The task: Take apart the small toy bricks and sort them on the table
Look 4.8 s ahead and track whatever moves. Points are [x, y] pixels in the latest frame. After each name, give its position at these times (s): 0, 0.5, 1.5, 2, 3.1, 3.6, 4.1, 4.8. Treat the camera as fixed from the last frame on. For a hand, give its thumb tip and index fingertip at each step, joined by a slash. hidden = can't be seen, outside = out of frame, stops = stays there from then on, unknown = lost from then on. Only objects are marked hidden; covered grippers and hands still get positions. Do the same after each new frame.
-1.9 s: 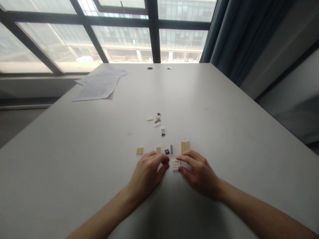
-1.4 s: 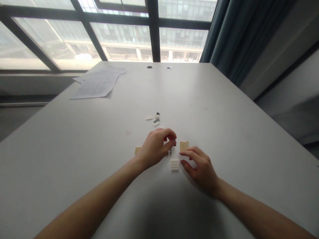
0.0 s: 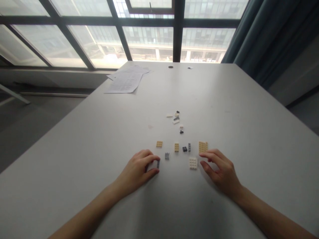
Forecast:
wide gray studded plate: [176, 119] [176, 119] [182, 132] [186, 142] [185, 148] [182, 155] [200, 147] [203, 161]
left hand: [157, 168]/[161, 161] [150, 151]/[151, 148] [146, 149]/[147, 150] [162, 151]/[163, 146] [181, 149]/[181, 147] [182, 153]/[177, 148] [158, 146]/[157, 145] [171, 171]/[177, 170]
right hand: [204, 161]/[200, 156] [204, 155]/[200, 149] [180, 119]/[179, 120] [189, 143]/[188, 138] [189, 152]/[189, 151] [185, 162]/[183, 152] [200, 152]/[200, 144] [207, 166]/[203, 158]

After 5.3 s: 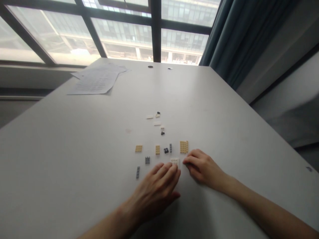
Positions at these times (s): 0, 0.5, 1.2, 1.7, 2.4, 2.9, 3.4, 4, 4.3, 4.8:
wide gray studded plate: [185, 163] [186, 165] [179, 163] stops
narrow white tile: [150, 118] [150, 118] [150, 118] [150, 118] [150, 118] [149, 119] [147, 118] [165, 143] [170, 145] [163, 147]
left hand: [177, 192]/[182, 173] [178, 191]/[181, 171] [177, 190]/[179, 171] [161, 156]/[164, 147] [147, 119]/[148, 115] [147, 119]/[147, 119] [144, 118]/[146, 117] [159, 146]/[163, 147] [162, 150]/[166, 147] [159, 150]/[163, 152]
right hand: [190, 165]/[182, 165] [187, 168]/[182, 162] [179, 166]/[175, 160] [182, 164]/[178, 159] [185, 163]/[181, 161] [186, 163]/[183, 163] [185, 163]/[182, 163] [176, 148]/[171, 143] [168, 149]/[169, 144] [164, 162]/[166, 156]

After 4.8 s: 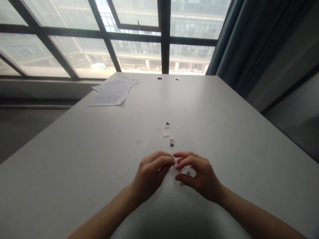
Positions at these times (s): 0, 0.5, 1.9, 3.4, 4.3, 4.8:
narrow white tile: [175, 161] [189, 160] hidden hidden hidden hidden
wide white tile: [166, 134] [166, 134] [166, 134] [176, 168] [175, 178] [188, 167]
left hand: [171, 164]/[175, 166] [158, 153]/[160, 152] [146, 159]/[149, 158] [171, 170]/[175, 170] [174, 172]/[172, 180] [178, 177]/[180, 179]
right hand: [176, 177]/[178, 171] [187, 167]/[191, 155] [198, 184]/[199, 182] [178, 172]/[179, 171] [179, 185]/[176, 183] [189, 175]/[189, 167]

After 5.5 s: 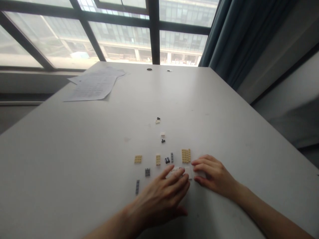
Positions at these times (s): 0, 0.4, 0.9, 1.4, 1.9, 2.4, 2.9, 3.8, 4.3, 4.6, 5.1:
small white brick cluster: [158, 121] [158, 121] [158, 121] [158, 121] hidden hidden hidden [174, 172] [171, 172] [170, 172] [162, 177]
tiny black brick: [159, 119] [159, 119] [159, 119] [159, 119] [159, 119] [159, 112] stops
left hand: [189, 215]/[191, 185] [189, 214]/[191, 184] [188, 211]/[192, 183] [172, 168]/[174, 158] [161, 128]/[161, 120] [160, 124]/[163, 119] [154, 123]/[158, 126] [172, 178]/[173, 179] [170, 178]/[180, 172] [169, 175]/[171, 169] [162, 181]/[158, 178]
right hand: [195, 177]/[195, 172] [194, 178]/[193, 174] [193, 179]/[192, 174] [195, 176]/[191, 171] [195, 173]/[192, 171] [194, 173]/[192, 171] [194, 172]/[192, 171] [178, 169]/[173, 181] [172, 174]/[170, 177] [174, 172]/[170, 174] [176, 168]/[173, 170]

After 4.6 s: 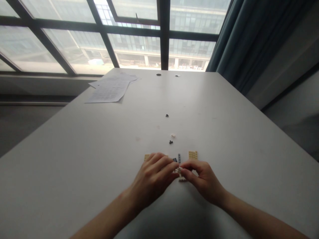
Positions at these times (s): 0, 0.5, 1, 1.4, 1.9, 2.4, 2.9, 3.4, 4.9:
small white brick cluster: [178, 171] [170, 175] [171, 177] hidden hidden hidden [171, 176] stops
left hand: [177, 173]/[179, 168] [169, 180]/[166, 177] [170, 180]/[168, 178] [174, 178]/[172, 179] [173, 178]/[173, 177] [175, 181]/[173, 179] [170, 172]/[169, 172] [169, 172]/[166, 177] [171, 176]/[162, 185]
right hand: [181, 171]/[178, 172] [184, 168]/[181, 169] [182, 171]/[179, 172] [178, 178]/[176, 179] [182, 175]/[179, 176] [184, 171]/[181, 174] [190, 161]/[187, 162] [196, 148]/[194, 150] [196, 149]/[194, 150]

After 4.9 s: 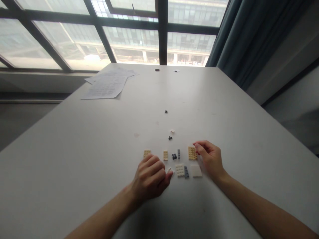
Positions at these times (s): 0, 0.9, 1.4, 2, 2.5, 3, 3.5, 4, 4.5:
large tan studded plate: [192, 153] [192, 153] [193, 153] [190, 150] [202, 127] stops
tiny white brick: [172, 131] [172, 131] [172, 131] [172, 131] [172, 131] [172, 131] [172, 132] [189, 130] [193, 126]
left hand: [170, 172]/[162, 181] [158, 157]/[152, 168] [158, 157]/[151, 167] [158, 157]/[152, 167] [158, 157]/[151, 167] [159, 158]/[153, 167] stops
right hand: [196, 145]/[194, 146] [197, 144]/[194, 141] [195, 160]/[190, 149] [199, 162]/[190, 159] [206, 134]/[200, 130] [200, 135]/[193, 130] [178, 138]/[172, 135] [190, 134]/[188, 132] [176, 140]/[170, 139]

